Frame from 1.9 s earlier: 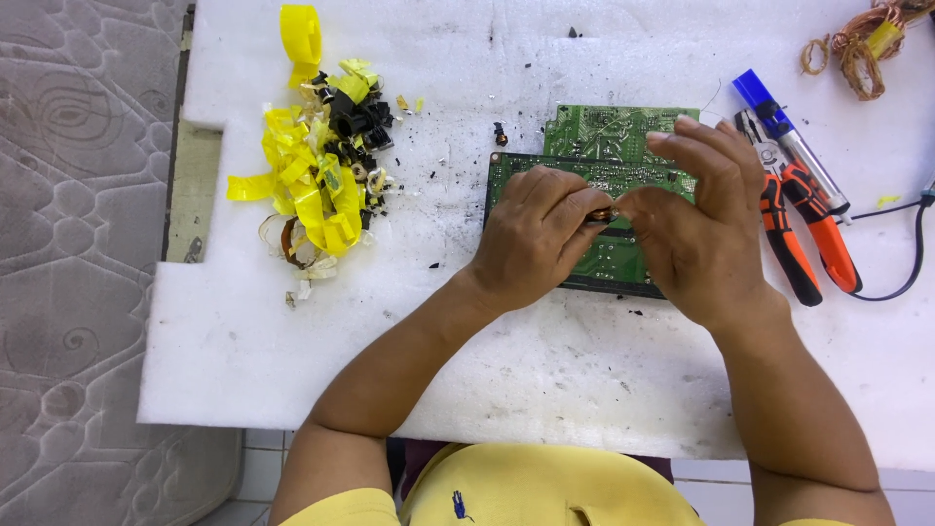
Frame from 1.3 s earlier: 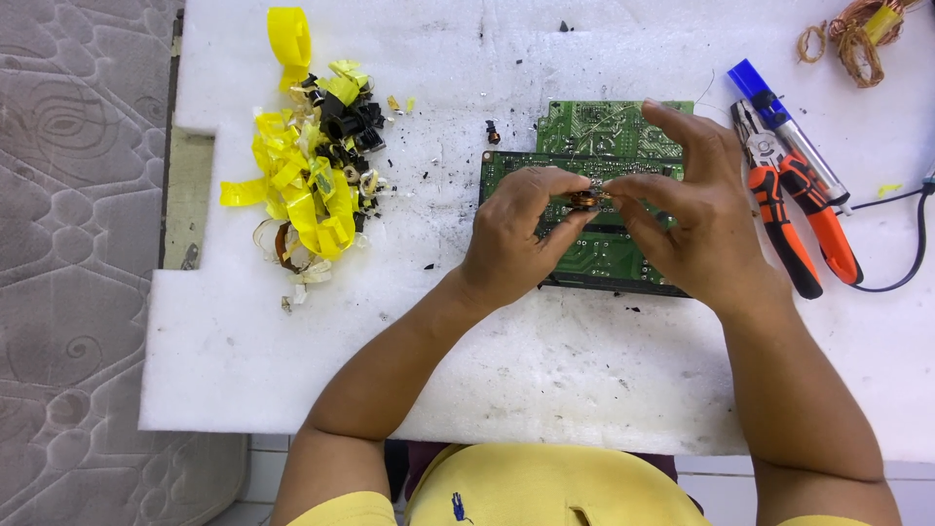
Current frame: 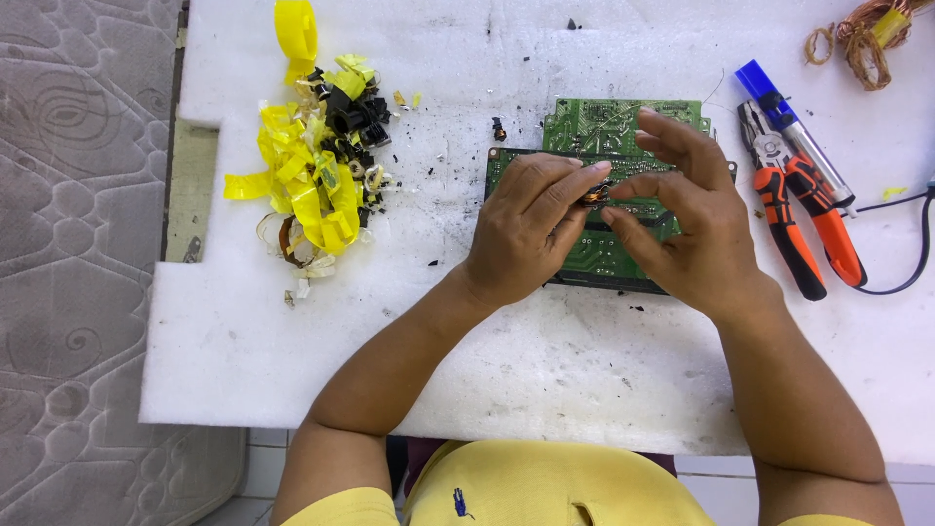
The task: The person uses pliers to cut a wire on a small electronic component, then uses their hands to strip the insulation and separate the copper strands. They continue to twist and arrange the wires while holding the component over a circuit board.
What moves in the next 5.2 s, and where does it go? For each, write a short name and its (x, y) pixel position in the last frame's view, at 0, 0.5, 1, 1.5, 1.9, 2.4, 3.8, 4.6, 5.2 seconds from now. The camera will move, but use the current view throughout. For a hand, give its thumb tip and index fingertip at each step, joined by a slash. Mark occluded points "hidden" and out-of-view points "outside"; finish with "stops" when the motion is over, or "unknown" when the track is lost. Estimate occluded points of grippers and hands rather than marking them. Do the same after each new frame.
small black coil component with copper wire: (593, 196) (591, 198) (594, 196) (606, 191) (602, 191) (634, 167) (868, 90) (593, 207) (569, 194)
left hand: (584, 196)/(601, 167) (584, 197)/(603, 166) (593, 206)/(598, 163) (572, 197)/(592, 172) (569, 196)/(578, 191) (535, 176)/(544, 172) (544, 163)/(543, 131) (597, 228)/(601, 189) (586, 211)/(590, 181)
right hand: (606, 213)/(615, 191) (607, 212)/(611, 192) (603, 216)/(609, 177) (606, 208)/(615, 175) (601, 195)/(608, 170) (626, 167)/(636, 150) (896, 89)/(900, 66) (637, 195)/(622, 189) (682, 175)/(655, 166)

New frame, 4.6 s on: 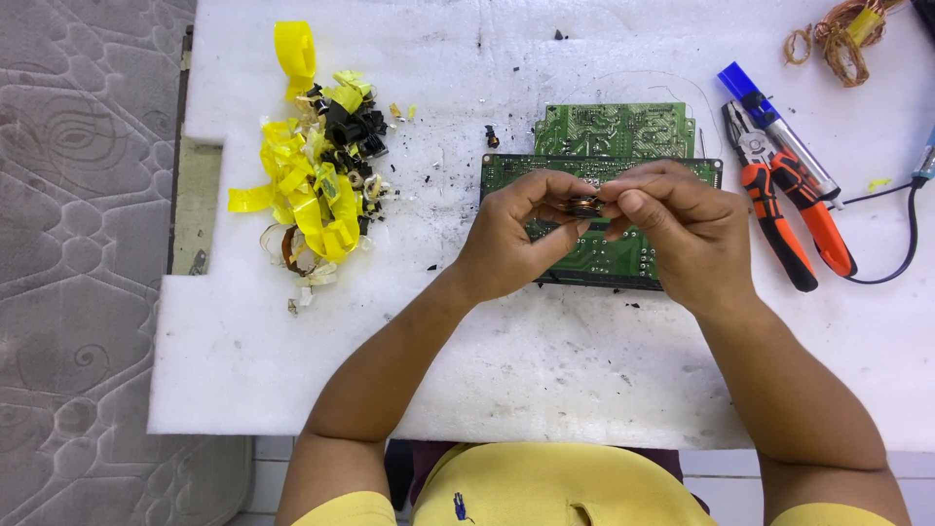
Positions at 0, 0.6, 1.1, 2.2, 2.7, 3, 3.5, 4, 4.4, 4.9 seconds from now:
small black coil component with copper wire: (583, 206) (559, 194) (553, 155) (548, 194) (522, 175) (567, 212) (521, 174) (542, 220) (545, 209) (519, 193)
left hand: (588, 226)/(590, 189) (576, 209)/(579, 180) (544, 153)/(534, 142) (553, 205)/(540, 162) (524, 178)/(508, 147) (583, 226)/(578, 196) (526, 173)/(511, 156) (552, 210)/(549, 192) (550, 212)/(551, 180) (545, 200)/(539, 170)
right hand: (625, 193)/(610, 188) (667, 173)/(641, 165) (665, 169)/(644, 164) (622, 203)/(610, 190) (646, 184)/(639, 173) (572, 233)/(573, 189) (562, 247)/(544, 230) (608, 212)/(585, 196) (618, 208)/(596, 194) (537, 210)/(525, 161)

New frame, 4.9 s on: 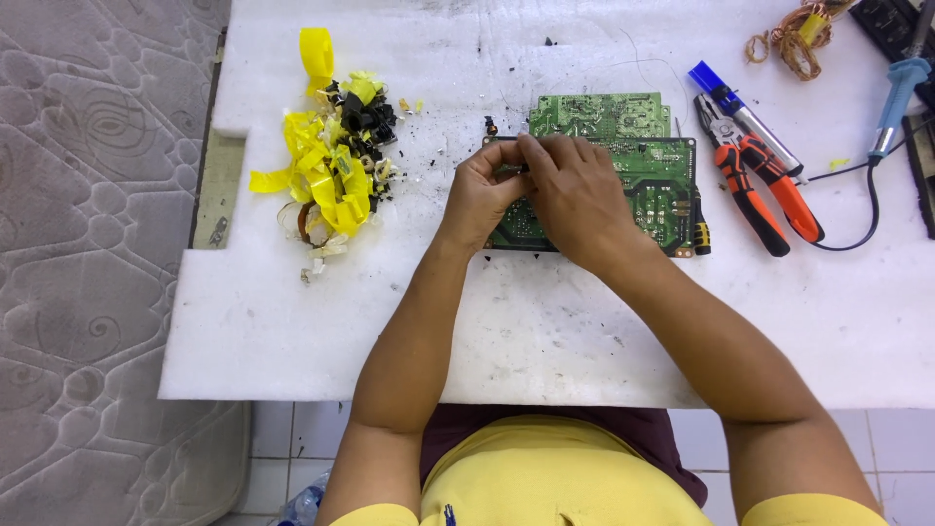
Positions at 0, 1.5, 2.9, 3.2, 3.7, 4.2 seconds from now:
small black coil component with copper wire: (517, 169) (488, 144) (484, 139) (531, 165) (514, 157) (543, 177)
left hand: (540, 175)/(535, 148) (498, 149)/(504, 127) (493, 149)/(480, 130) (538, 174)/(537, 157) (517, 163)/(509, 128) (550, 186)/(549, 165)
right hand: (533, 185)/(522, 137) (625, 114)/(621, 107) (725, 77)/(720, 75) (593, 143)/(618, 75) (600, 143)/(602, 151) (564, 178)/(556, 162)

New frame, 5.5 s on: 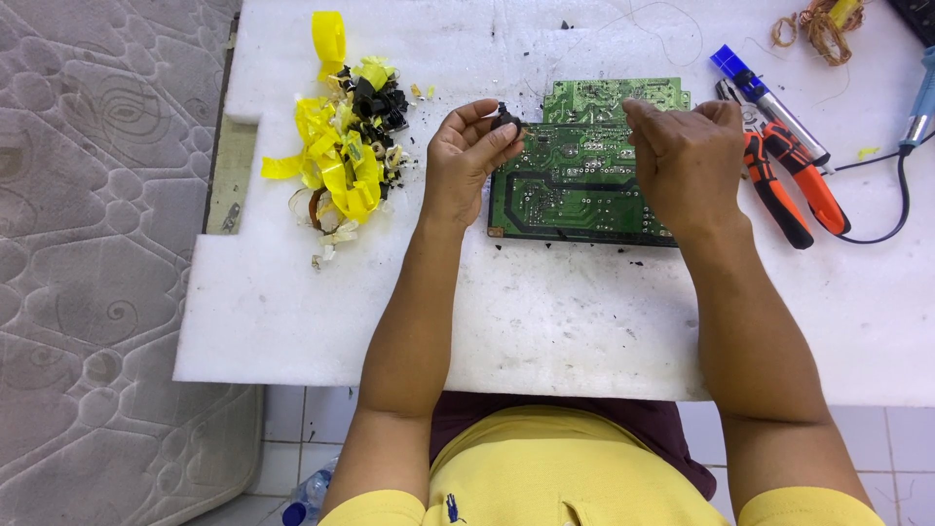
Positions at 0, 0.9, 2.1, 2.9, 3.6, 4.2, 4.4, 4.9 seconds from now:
small black coil component with copper wire: (505, 126) (562, 159) (534, 144) (498, 115) (524, 136) (532, 141) (525, 137) (532, 152)
left hand: (509, 133)/(495, 106) (559, 149)/(554, 129) (536, 147)/(535, 131) (482, 118)/(487, 108) (520, 142)/(528, 118) (528, 144)/(534, 126) (522, 136)/(524, 121) (535, 156)/(543, 133)
right hand: (634, 122)/(626, 106) (551, 171)/(560, 121) (585, 148)/(576, 150) (603, 137)/(593, 139) (593, 148)/(602, 102) (555, 172)/(558, 174) (548, 181)/(551, 188) (584, 149)/(581, 148)

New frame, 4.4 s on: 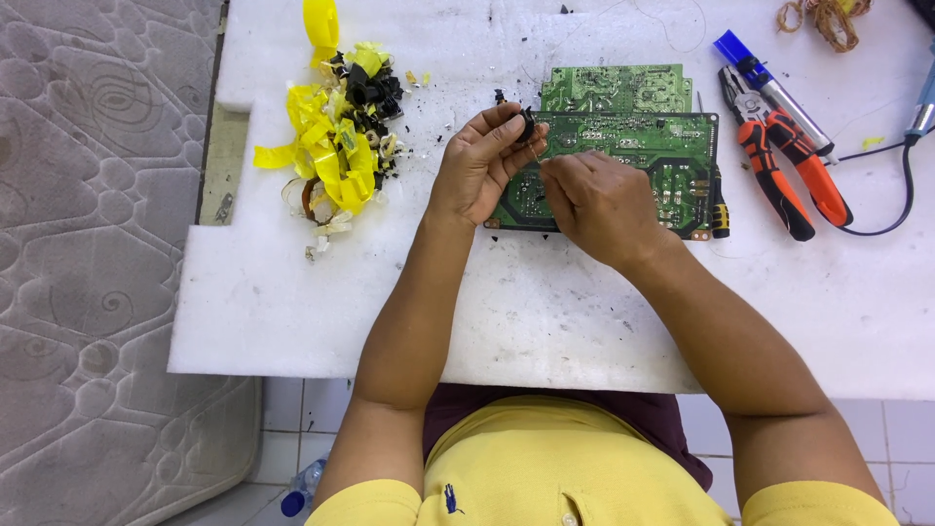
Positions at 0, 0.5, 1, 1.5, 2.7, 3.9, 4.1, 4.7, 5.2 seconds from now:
small black coil component with copper wire: (522, 126) (528, 141) (496, 108) (538, 142) (504, 111) (504, 117) (525, 129) (537, 145) (544, 145)
left hand: (518, 124)/(521, 109) (531, 145)/(540, 121) (491, 112)/(488, 98) (549, 150)/(543, 124) (498, 112)/(495, 95) (497, 118)/(510, 93) (514, 132)/(531, 104) (530, 146)/(548, 117) (553, 158)/(561, 124)
right hand: (545, 170)/(547, 177) (581, 137)/(578, 136) (575, 144)/(573, 153) (567, 150)/(559, 141) (598, 130)/(591, 135) (583, 139)/(588, 141) (573, 144)/(580, 123) (550, 160)/(552, 148) (569, 149)/(562, 148)

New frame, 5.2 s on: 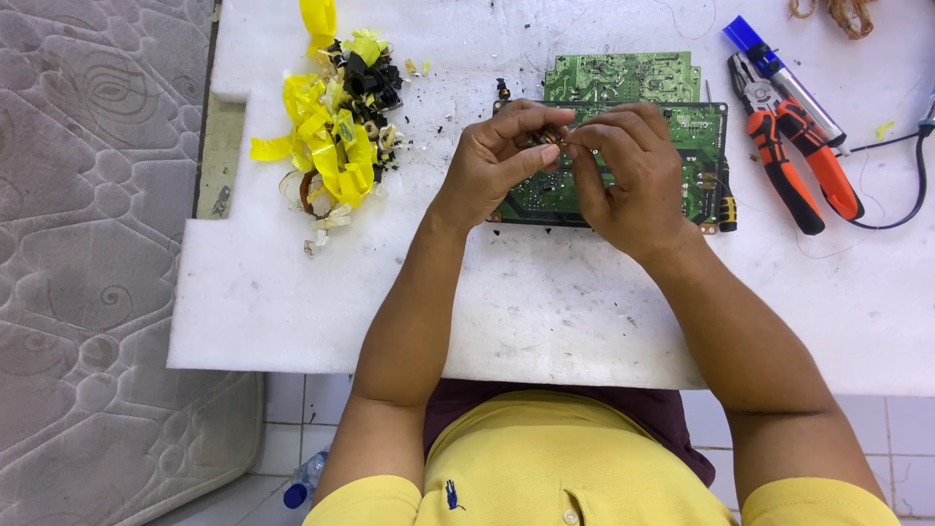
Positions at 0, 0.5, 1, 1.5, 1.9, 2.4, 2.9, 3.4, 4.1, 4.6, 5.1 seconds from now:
small black coil component with copper wire: (548, 137) (554, 149) (553, 132) (546, 129) (544, 128) (561, 130) (566, 134) (571, 131) (574, 137) (565, 134) (560, 143)
left hand: (556, 151)/(565, 115) (567, 169)/(569, 132) (570, 147)/(561, 109) (552, 137)/(550, 102) (557, 136)/(551, 100) (568, 139)/(563, 104) (570, 138)/(566, 109) (579, 146)/(571, 108) (582, 149)/(575, 112) (573, 147)/(567, 107) (570, 143)/(560, 117)
right hand: (574, 141)/(566, 140) (585, 143)/(578, 147) (602, 116)/(598, 116) (597, 122)/(593, 123) (596, 119)/(594, 108) (590, 114)/(591, 118) (592, 128)/(595, 134) (613, 102)/(611, 105) (622, 100)/(618, 105) (590, 127)/(593, 120) (565, 159)/(568, 159)

